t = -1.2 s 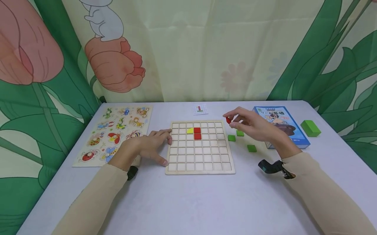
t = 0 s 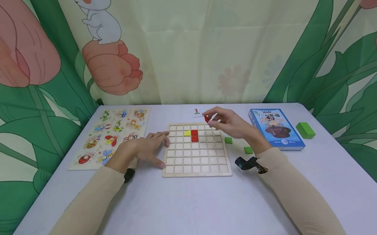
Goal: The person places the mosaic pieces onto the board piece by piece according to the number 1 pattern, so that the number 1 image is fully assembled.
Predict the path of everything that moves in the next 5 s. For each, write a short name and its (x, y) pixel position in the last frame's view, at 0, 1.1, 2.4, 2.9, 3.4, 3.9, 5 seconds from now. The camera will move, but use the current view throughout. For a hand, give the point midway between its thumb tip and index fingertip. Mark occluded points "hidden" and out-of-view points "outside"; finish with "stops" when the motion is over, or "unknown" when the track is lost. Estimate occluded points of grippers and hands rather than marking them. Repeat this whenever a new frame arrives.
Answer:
red square mosaic tile: (207, 119) (195, 136) (195, 145) stops
right hand: (208, 121) (196, 137) (198, 144) (205, 137) (216, 137) (228, 138) (246, 148)

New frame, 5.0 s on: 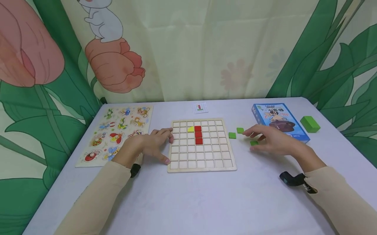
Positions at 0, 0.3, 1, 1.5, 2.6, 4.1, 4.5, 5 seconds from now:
green square mosaic tile: (254, 144) (254, 144) (252, 146) (251, 144) (245, 128) (213, 121) (205, 124) (198, 131)
right hand: (250, 142) (251, 144) (254, 146) (253, 144) (248, 130) (216, 123) (208, 126) (200, 133)

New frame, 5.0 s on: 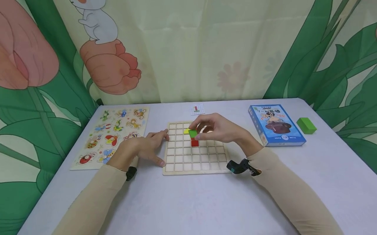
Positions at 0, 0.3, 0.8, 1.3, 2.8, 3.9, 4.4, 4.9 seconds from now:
green square mosaic tile: (193, 133) (189, 138) (187, 145) (187, 149) stops
right hand: (195, 135) (191, 140) (188, 148) (187, 150) (194, 150) (215, 139) (225, 137) (231, 138)

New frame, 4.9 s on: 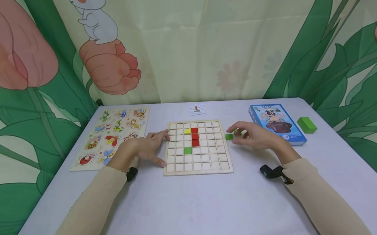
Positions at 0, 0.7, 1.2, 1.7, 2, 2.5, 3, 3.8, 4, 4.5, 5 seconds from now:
green square mosaic tile: (229, 137) (232, 141) (232, 139) (230, 134) (227, 133) (217, 130) (204, 133) (198, 145) (197, 147) (196, 150) (197, 150)
right hand: (232, 137) (233, 142) (234, 139) (233, 135) (230, 133) (220, 132) (206, 134) (199, 147) (198, 149) (198, 150) (204, 145)

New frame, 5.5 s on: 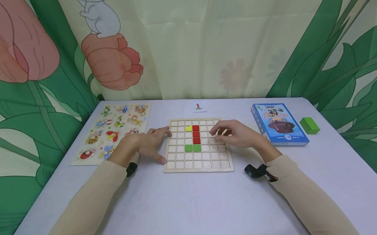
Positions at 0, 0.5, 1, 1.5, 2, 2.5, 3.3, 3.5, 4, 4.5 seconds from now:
green square mosaic tile: (239, 130) (239, 130) (239, 130) (239, 130) (240, 136) (241, 140) (232, 134) (229, 133) (220, 132) (212, 135)
right hand: (215, 137) (223, 134) (233, 133) (238, 134) (240, 137) (242, 141) (234, 135) (231, 134) (223, 133) (214, 137)

